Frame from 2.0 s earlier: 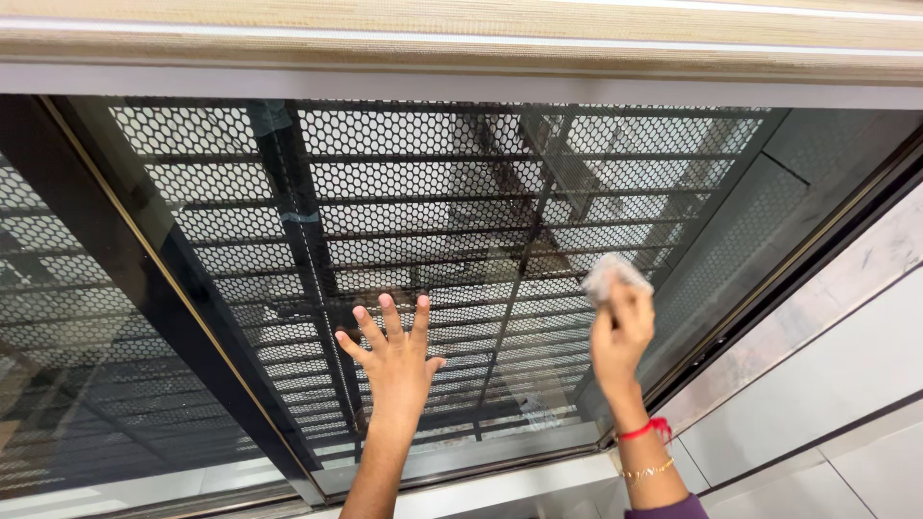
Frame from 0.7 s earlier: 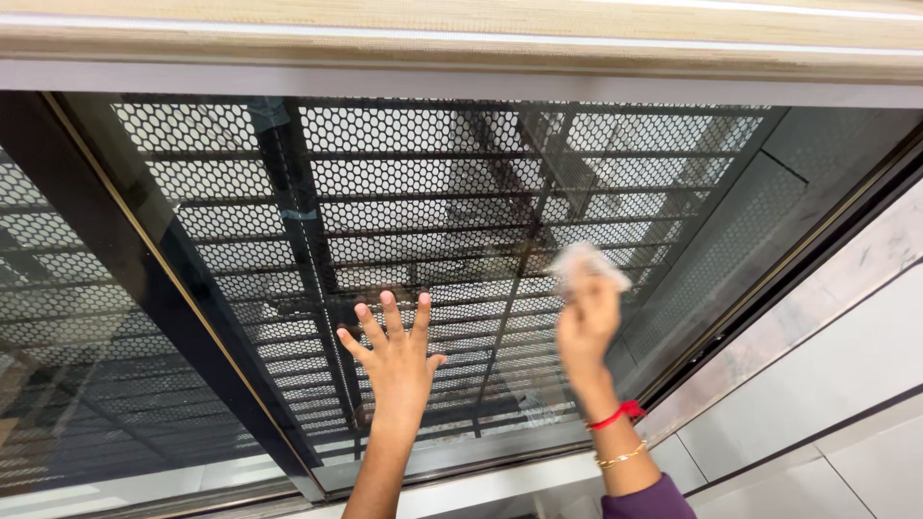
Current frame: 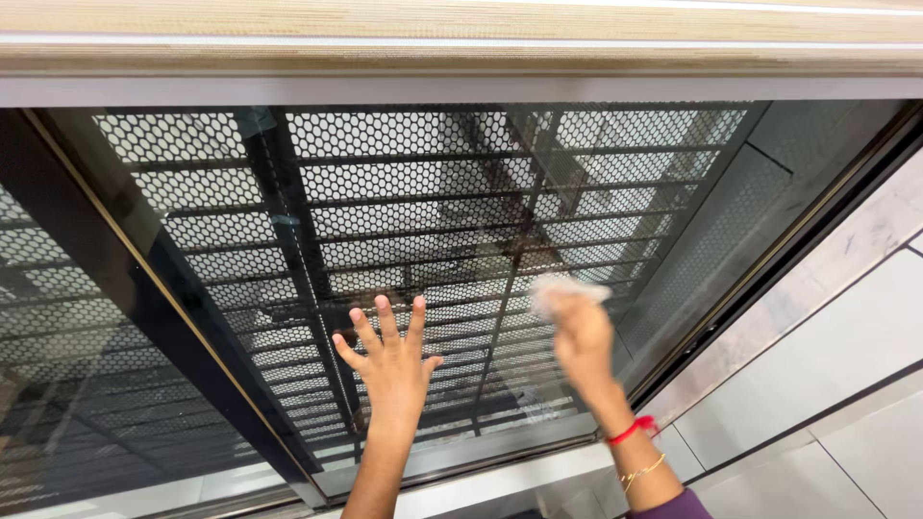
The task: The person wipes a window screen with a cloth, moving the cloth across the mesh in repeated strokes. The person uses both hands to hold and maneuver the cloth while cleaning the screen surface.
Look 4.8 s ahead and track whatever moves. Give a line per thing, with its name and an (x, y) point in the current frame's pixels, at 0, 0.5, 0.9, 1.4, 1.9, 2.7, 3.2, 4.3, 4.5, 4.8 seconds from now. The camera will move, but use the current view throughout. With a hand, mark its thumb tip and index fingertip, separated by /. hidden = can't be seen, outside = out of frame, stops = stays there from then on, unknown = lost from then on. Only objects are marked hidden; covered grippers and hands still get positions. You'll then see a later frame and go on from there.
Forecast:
small white cloth: (565, 296) (586, 277) (546, 284) (582, 267) (547, 276) (576, 271) (572, 268) (490, 307) (595, 289) (547, 276)
left hand: (443, 357)/(420, 299) (443, 356)/(421, 298) (443, 355)/(420, 295) (440, 356)/(418, 297) (441, 359)/(420, 298) (437, 357)/(417, 297) (439, 358)/(418, 298) (437, 355)/(415, 297) (440, 352)/(416, 295) (495, 351)/(484, 297)
right hand: (557, 312)/(541, 298) (592, 298)/(577, 275) (556, 317)/(525, 291) (571, 291)/(561, 261) (539, 309)/(522, 281) (573, 293)/(567, 267) (562, 295)/(553, 270) (503, 332)/(477, 309) (596, 297)/(585, 291) (535, 298)/(530, 275)

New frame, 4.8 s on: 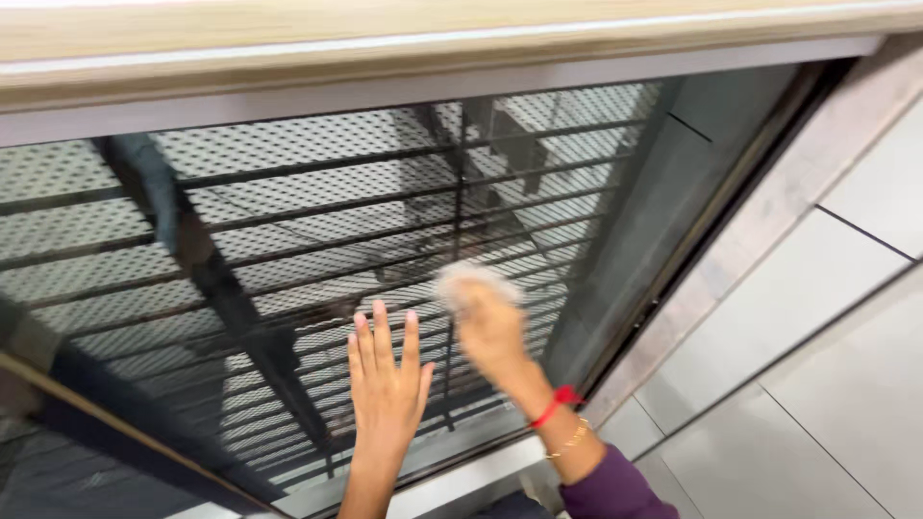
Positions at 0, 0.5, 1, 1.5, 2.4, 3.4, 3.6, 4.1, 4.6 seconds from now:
small white cloth: (475, 284) (666, 248) (659, 242) (668, 232) (701, 213) (413, 329) (414, 329) (333, 356) (389, 387)
left hand: (434, 367)/(412, 315) (440, 354)/(421, 304) (439, 356)/(418, 302) (436, 354)/(418, 302) (435, 355)/(417, 303) (419, 373)/(389, 350) (405, 355)/(395, 335) (349, 363)/(341, 354) (371, 382)/(359, 361)
right hand: (466, 307)/(456, 285) (671, 241)/(684, 234) (668, 243)/(672, 231) (661, 252)/(683, 219) (677, 253)/(679, 222) (412, 375)/(411, 330) (418, 380)/(418, 329) (414, 395)/(408, 353) (432, 388)/(440, 336)

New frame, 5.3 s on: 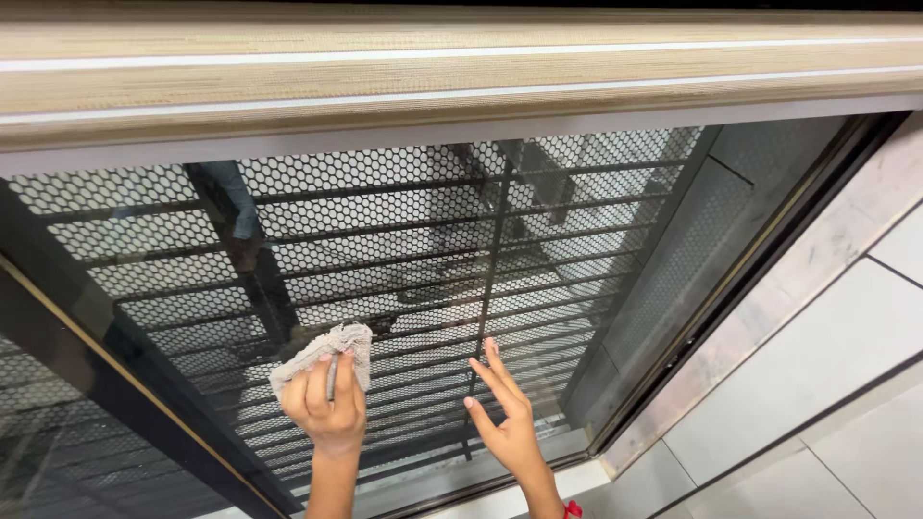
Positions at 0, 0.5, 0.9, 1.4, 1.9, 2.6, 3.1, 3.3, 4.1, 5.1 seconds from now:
small white cloth: (326, 358) (329, 362) (305, 366) (310, 356) (254, 356) (246, 359) (252, 361) (288, 356) (317, 334) (407, 301)
left hand: (348, 360)/(346, 355) (362, 375)/(350, 359) (338, 380)/(321, 356) (346, 375)/(323, 351) (307, 376)/(258, 357) (282, 384)/(268, 348) (291, 373)/(279, 351) (304, 387)/(308, 355) (356, 346)/(330, 329) (425, 322)/(424, 294)
right hand: (469, 399)/(472, 359) (469, 392)/(474, 354) (481, 393)/(487, 355) (482, 392)/(484, 361) (480, 399)/(488, 359) (474, 404)/(492, 359) (495, 399)/(500, 355) (482, 391)/(501, 325) (515, 394)/(514, 315) (528, 388)/(522, 333)

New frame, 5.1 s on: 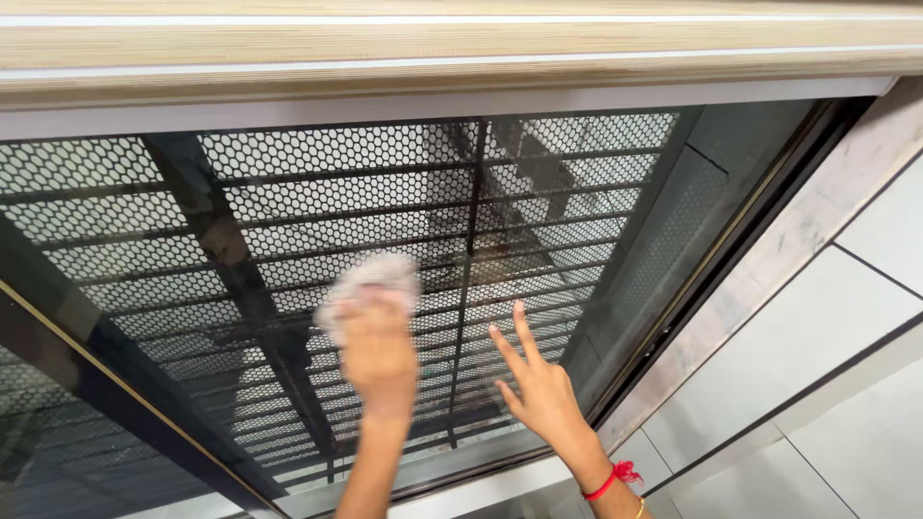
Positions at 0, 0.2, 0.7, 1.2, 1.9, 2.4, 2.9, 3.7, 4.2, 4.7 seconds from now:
small white cloth: (372, 291) (445, 288) (448, 274) (445, 265) (493, 274) (547, 320) (545, 397) (526, 418) (521, 418) (508, 417)
left hand: (391, 313)/(390, 285) (449, 305)/(445, 287) (456, 298)/(464, 276) (460, 285)/(466, 267) (510, 301)/(514, 273) (553, 352)/(552, 331) (541, 403)/(529, 384) (506, 437)/(500, 417) (505, 428)/(500, 403) (495, 414)/(496, 402)
right hand: (498, 383)/(493, 327) (499, 384)/(492, 335) (550, 369)/(558, 318) (546, 354)/(549, 309) (541, 375)/(538, 314) (561, 360)/(564, 335) (554, 406)/(552, 386) (530, 417)/(561, 381) (545, 412)/(574, 379) (523, 420)/(536, 384)

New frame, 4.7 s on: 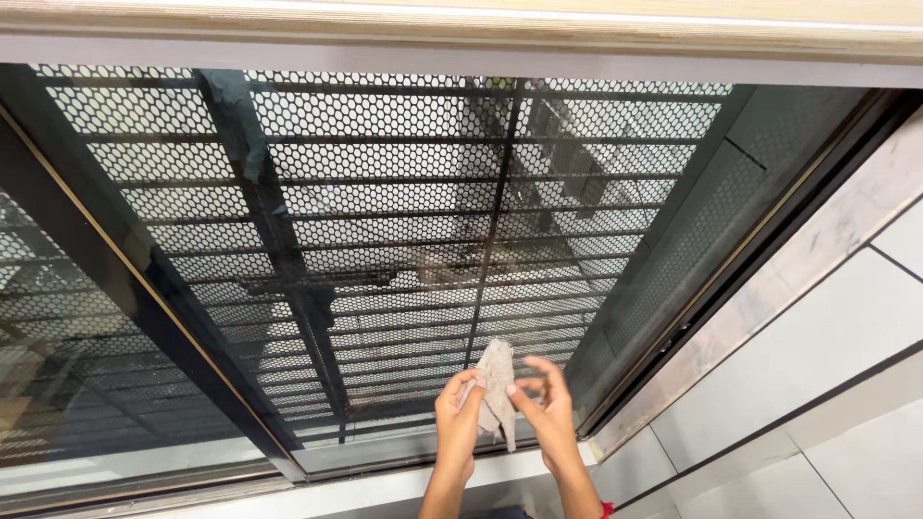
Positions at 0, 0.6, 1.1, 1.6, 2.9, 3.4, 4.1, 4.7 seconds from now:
small white cloth: (496, 388) (485, 388) (587, 267) (604, 257) (593, 257) (675, 253) (610, 271) (703, 255)
left hand: (483, 384)/(485, 373) (468, 385)/(449, 363) (445, 392)/(431, 377) (423, 361)/(408, 343) (462, 273)/(444, 262) (469, 273)/(454, 264) (491, 270)/(472, 258) (487, 268)/(468, 259)
right hand: (510, 392)/(527, 360) (487, 398)/(499, 383) (566, 282)/(613, 251) (574, 280)/(601, 249) (598, 263)/(600, 262) (672, 254)/(687, 241) (628, 270)/(641, 253) (706, 263)/(724, 244)

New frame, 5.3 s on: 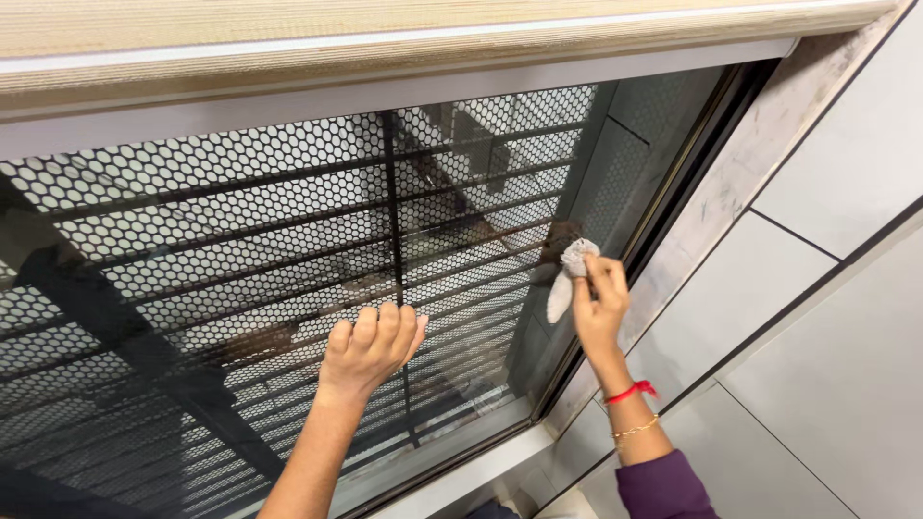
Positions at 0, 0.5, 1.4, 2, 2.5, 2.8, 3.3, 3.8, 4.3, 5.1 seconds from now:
small white cloth: (573, 272) (590, 255) (613, 236) (567, 265) (562, 287) (581, 271) (514, 307) (503, 312) (488, 314) (608, 261)
right hand: (586, 269)/(591, 255) (599, 248)/(601, 234) (608, 247)/(614, 229) (576, 274)/(585, 239) (571, 292)/(577, 265) (590, 275)/(606, 245) (531, 314)/(528, 301) (514, 321)/(508, 305) (503, 329)/(488, 311) (609, 267)/(617, 249)

